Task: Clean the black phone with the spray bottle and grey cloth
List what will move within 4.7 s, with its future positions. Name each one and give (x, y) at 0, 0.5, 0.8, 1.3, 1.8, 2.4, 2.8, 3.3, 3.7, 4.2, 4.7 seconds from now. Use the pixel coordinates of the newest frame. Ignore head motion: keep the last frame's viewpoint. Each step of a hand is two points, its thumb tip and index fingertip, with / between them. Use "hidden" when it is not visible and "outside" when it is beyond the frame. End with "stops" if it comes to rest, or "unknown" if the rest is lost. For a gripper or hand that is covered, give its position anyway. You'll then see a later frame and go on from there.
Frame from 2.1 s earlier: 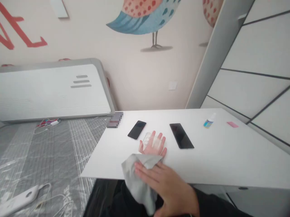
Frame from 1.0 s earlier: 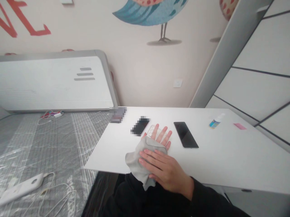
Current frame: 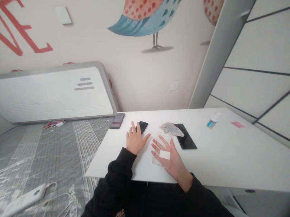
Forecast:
grey cleaning cloth: (172, 129) (172, 129) (172, 129) (172, 129) (172, 129) (172, 129) (169, 129) (179, 123) (167, 150) (165, 147) (176, 135)
clear phone case: (162, 150) (162, 151) (163, 153) (160, 158) (154, 160) (149, 153) (140, 141) hidden hidden hidden hidden
smaller silver-edged smartphone: (140, 128) (151, 140) (161, 152) (160, 158) (153, 160) (148, 153) (140, 140) (140, 138) (139, 140) (139, 140) (139, 136)
larger black smartphone: (185, 137) (185, 137) (185, 137) (185, 137) (185, 137) (185, 137) (185, 142) (165, 148) (164, 144) (162, 146) (154, 148)
left hand: (149, 135)/(140, 123) (151, 146)/(147, 136) (164, 160)/(159, 147) (161, 172)/(158, 157) (152, 170)/(154, 164) (150, 169)/(146, 155) (140, 148)/(137, 138) (141, 148)/(136, 136) (166, 162)/(157, 141) (159, 162)/(153, 141) (152, 168)/(152, 146)
right hand: (171, 139)/(158, 135) (171, 139)/(163, 135) (172, 141)/(155, 141) (171, 145)/(161, 147) (165, 147)/(160, 146) (171, 138)/(164, 137) (171, 130)/(170, 123) (184, 124)/(178, 122) (163, 163)/(156, 149) (161, 162)/(154, 145) (179, 135)/(176, 129)

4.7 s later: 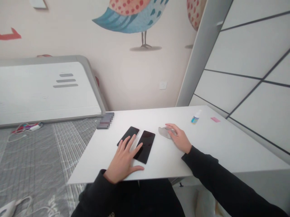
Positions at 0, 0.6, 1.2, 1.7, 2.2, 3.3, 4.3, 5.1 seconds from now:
grey cleaning cloth: (165, 132) (170, 135) (163, 141) (160, 156) (163, 168) (177, 146) (170, 140) (170, 140)
larger black smartphone: (145, 146) (145, 138) (144, 136) stops
small spray bottle: (196, 118) (196, 118) (196, 118) (196, 118) (196, 118) (196, 118) (196, 118) (188, 129)
left hand: (142, 167)/(142, 144) (143, 151)/(144, 140) (153, 149)/(152, 134) (157, 151)/(161, 155) (154, 159)/(158, 167) (169, 152)/(170, 144) (143, 146)/(139, 131) (127, 147)/(123, 134)
right hand: (168, 133)/(164, 127) (167, 129)/(168, 126) (166, 133)/(167, 129) (164, 154)/(164, 154) (176, 161)/(179, 167) (190, 148)/(183, 146) (198, 122)/(209, 117) (184, 123)/(184, 126)

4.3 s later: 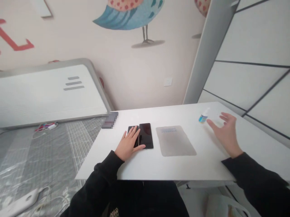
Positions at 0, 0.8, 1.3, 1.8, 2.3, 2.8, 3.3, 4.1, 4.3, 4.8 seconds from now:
small spray bottle: (203, 116) (190, 129) (191, 141) (187, 143) (191, 142) (185, 137) (185, 134) (203, 114) (201, 117) (201, 117)
left hand: (144, 145)/(140, 130) (128, 146)/(125, 133) (127, 145)/(125, 133) (124, 143)/(124, 132) (124, 143)/(124, 132) (124, 143)/(124, 132) (125, 143)/(124, 133) (126, 144)/(129, 136) (121, 142)/(127, 136) (154, 155)/(153, 143)
right hand: (204, 120)/(217, 114) (186, 123)/(187, 125) (188, 130)/(182, 125) (185, 136)/(178, 130) (185, 138)/(183, 125) (181, 137)/(175, 131) (180, 132)/(176, 128) (195, 117)/(205, 109) (206, 120)/(217, 114) (172, 129)/(173, 125)

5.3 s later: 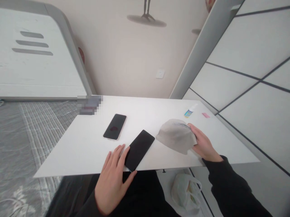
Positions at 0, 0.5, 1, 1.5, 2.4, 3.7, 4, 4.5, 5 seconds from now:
grey cleaning cloth: (177, 136) (150, 151) (145, 160) (157, 146) (146, 155) (143, 158) (144, 158) (154, 156) (146, 156)
larger black smartphone: (139, 150) (145, 159) (153, 147) (143, 155) (156, 144) (155, 146) (155, 146) (141, 160) (157, 144)
left hand: (133, 167)/(132, 147) (140, 169)/(134, 145) stops
right hand: (192, 125)/(184, 131) (142, 180)/(142, 147) (140, 197)/(138, 153) (143, 172)/(145, 142) (138, 208)/(133, 158) (143, 205)/(137, 157) (143, 209)/(138, 157) (145, 184)/(144, 150) (139, 199)/(139, 152)

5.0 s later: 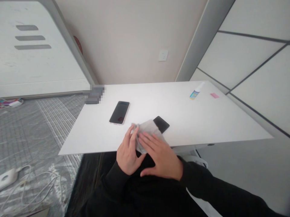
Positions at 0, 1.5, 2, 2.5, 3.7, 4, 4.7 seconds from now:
grey cleaning cloth: (148, 134) (152, 129) (146, 134) (152, 127) (148, 133) (146, 135) (149, 132)
larger black smartphone: (160, 125) (144, 141) (159, 126) (144, 140) (162, 123) (160, 125) (164, 120)
right hand: (144, 169)/(143, 133) (144, 155)/(144, 128) (144, 167)/(142, 133) (145, 152)/(143, 127) (148, 162)/(144, 132) (148, 169)/(141, 135) (149, 158)/(144, 130)

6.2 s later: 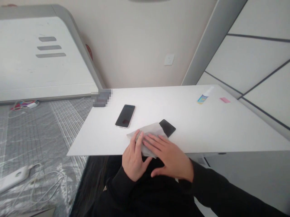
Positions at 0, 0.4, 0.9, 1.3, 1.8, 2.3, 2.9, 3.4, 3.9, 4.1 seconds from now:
grey cleaning cloth: (149, 137) (158, 131) (151, 138) (152, 135) (154, 137) (160, 129) (158, 128) (151, 138) (160, 123) (148, 139)
larger black smartphone: (166, 128) (149, 144) (166, 129) (169, 126) (168, 128) (151, 143) (150, 143) (166, 128) (153, 140) (164, 129)
right hand: (150, 174)/(145, 137) (151, 162)/(150, 132) (150, 177)/(145, 137) (145, 164)/(145, 134) (154, 174)/(149, 137) (155, 160)/(154, 132) (152, 155)/(151, 131) (153, 171)/(148, 137) (150, 151)/(152, 127) (145, 174)/(140, 139)

